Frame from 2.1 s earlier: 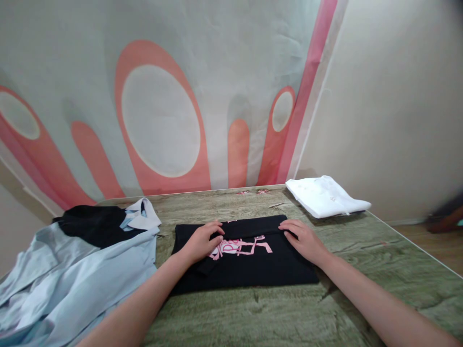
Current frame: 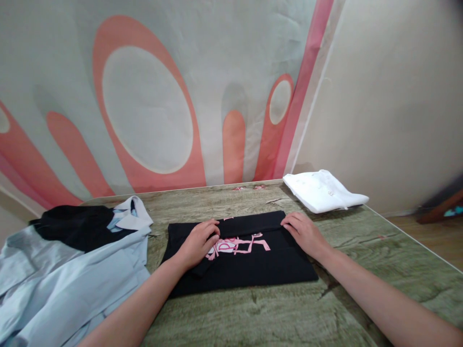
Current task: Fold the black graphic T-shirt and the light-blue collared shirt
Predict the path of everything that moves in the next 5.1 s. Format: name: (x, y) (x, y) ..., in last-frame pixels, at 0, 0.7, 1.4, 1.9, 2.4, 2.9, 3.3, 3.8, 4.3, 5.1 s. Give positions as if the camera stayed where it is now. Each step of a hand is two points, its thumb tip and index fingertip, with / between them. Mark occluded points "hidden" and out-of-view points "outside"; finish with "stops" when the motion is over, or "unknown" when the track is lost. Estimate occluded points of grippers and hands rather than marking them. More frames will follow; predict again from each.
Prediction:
black Pink Panther T-shirt: (237, 252) (237, 252) (237, 252) (236, 251) (232, 253) (235, 252) (231, 250) (233, 253) (231, 253) (249, 255)
left hand: (218, 236)/(219, 238) (218, 235)/(221, 236) (226, 246)/(234, 230) (225, 247)/(229, 224) (225, 248)/(230, 229) (225, 245)/(229, 226) (238, 278)/(245, 248) (227, 272)/(233, 245) (177, 232)/(171, 219) (225, 193)/(227, 187)
right hand: (287, 224)/(283, 226) (287, 227)/(283, 228) (276, 245)/(265, 230) (274, 238)/(272, 223) (234, 242)/(237, 221) (272, 231)/(273, 216) (242, 303)/(237, 258) (281, 285)/(272, 254) (276, 218)/(272, 214) (293, 250)/(286, 236)

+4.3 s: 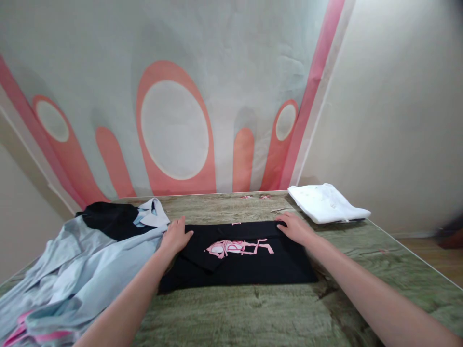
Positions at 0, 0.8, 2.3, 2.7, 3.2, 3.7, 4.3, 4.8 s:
black Pink Panther T-shirt: (237, 253) (253, 255) hidden (236, 258) (236, 258) (236, 256) stops
left hand: (192, 230)/(187, 219) (235, 198)/(236, 193) unknown
right hand: (280, 224)/(277, 220) (293, 253)/(288, 240) unknown

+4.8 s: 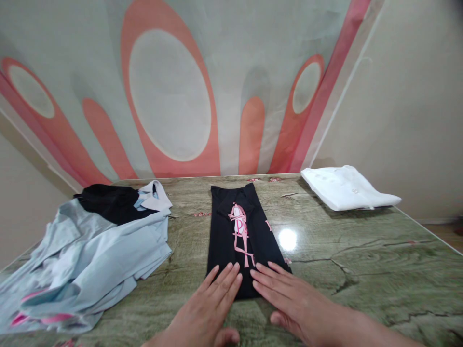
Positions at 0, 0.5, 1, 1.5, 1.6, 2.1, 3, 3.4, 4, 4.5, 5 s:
black Pink Panther T-shirt: (243, 243) (242, 241) (242, 241) (243, 296) (244, 286) (238, 255) (237, 254) (226, 254) (231, 228) (224, 230) (221, 226)
left hand: (234, 327)/(247, 282) (207, 295)/(229, 274) (204, 296)/(228, 282) unknown
right hand: (276, 316)/(255, 287) (291, 283)/(264, 270) (287, 280)/(270, 278) outside/(301, 345) (279, 262)/(276, 258) (257, 219)/(258, 218) (260, 222)/(260, 220) (266, 245)/(269, 247) (265, 225)/(263, 225) (270, 244)/(260, 239) (260, 235)/(255, 235)

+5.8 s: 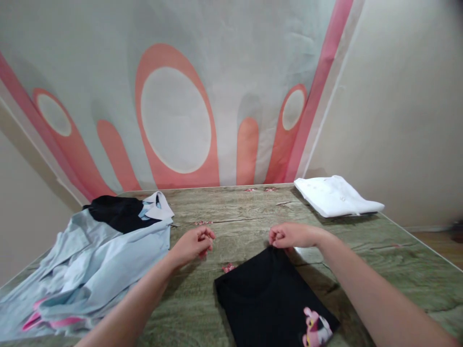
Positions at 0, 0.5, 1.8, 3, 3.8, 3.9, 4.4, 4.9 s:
black Pink Panther T-shirt: (273, 301) (274, 298) (250, 283) stops
left hand: (215, 244)/(216, 243) (226, 278)/(221, 280) (219, 246)/(213, 248) (223, 244)/(213, 248) (221, 244)/(210, 253) (220, 244)/(209, 254) (222, 243)/(212, 255) (215, 247)/(210, 253)
right hand: (273, 246)/(272, 245) (277, 250)/(273, 247) (273, 243)/(272, 237) (274, 241)/(273, 236) (274, 245)/(285, 255) (274, 245)/(284, 255) (272, 244)/(282, 255) (261, 241)/(263, 239)

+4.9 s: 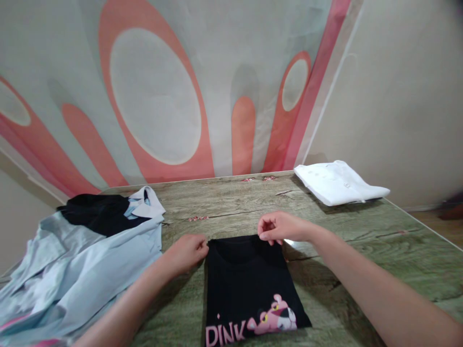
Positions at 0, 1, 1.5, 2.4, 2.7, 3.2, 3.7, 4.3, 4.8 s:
left hand: (210, 247)/(205, 254) (225, 253)/(228, 250) (235, 257)/(245, 253) (243, 270)/(256, 255) (242, 270)/(255, 255) (243, 270)/(255, 255) (242, 270)/(255, 254) (227, 249)/(237, 242) (209, 254)/(203, 258)
right hand: (262, 238)/(263, 235) (262, 243)/(259, 248) (263, 212)/(264, 216) (265, 242)/(259, 245) (262, 241)/(260, 244) (262, 244)/(260, 246) (268, 209)/(263, 206) (264, 235)/(261, 236) (277, 243)/(290, 247)

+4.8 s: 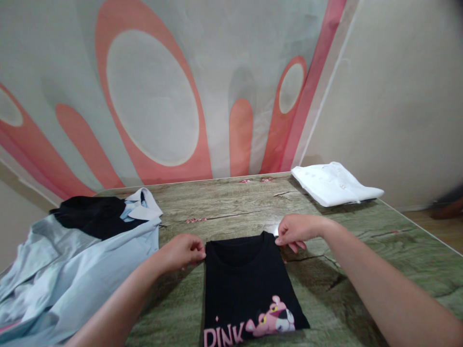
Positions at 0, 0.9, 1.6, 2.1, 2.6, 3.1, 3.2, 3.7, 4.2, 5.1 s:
black Pink Panther T-shirt: (249, 287) (250, 287) (245, 253) (248, 248) (293, 242) (314, 225) (328, 215) (346, 165) (334, 174) (337, 182)
left hand: (207, 256)/(202, 261) (214, 252)/(212, 248) (214, 231)/(211, 225) (226, 231)/(224, 228) (270, 220)/(264, 219) (286, 199)/(281, 201) (297, 193)/(292, 193) (322, 154)/(319, 156) (319, 178)/(304, 160) (303, 272)/(313, 274)
right hand: (276, 244)/(289, 248) (276, 244)/(273, 237) (263, 217)/(263, 216) (267, 226)/(266, 224) (316, 222)/(311, 221) (351, 204)/(339, 201) (368, 195)/(354, 191) (368, 145)/(363, 149) (356, 171)/(352, 162) (346, 201)/(335, 199)

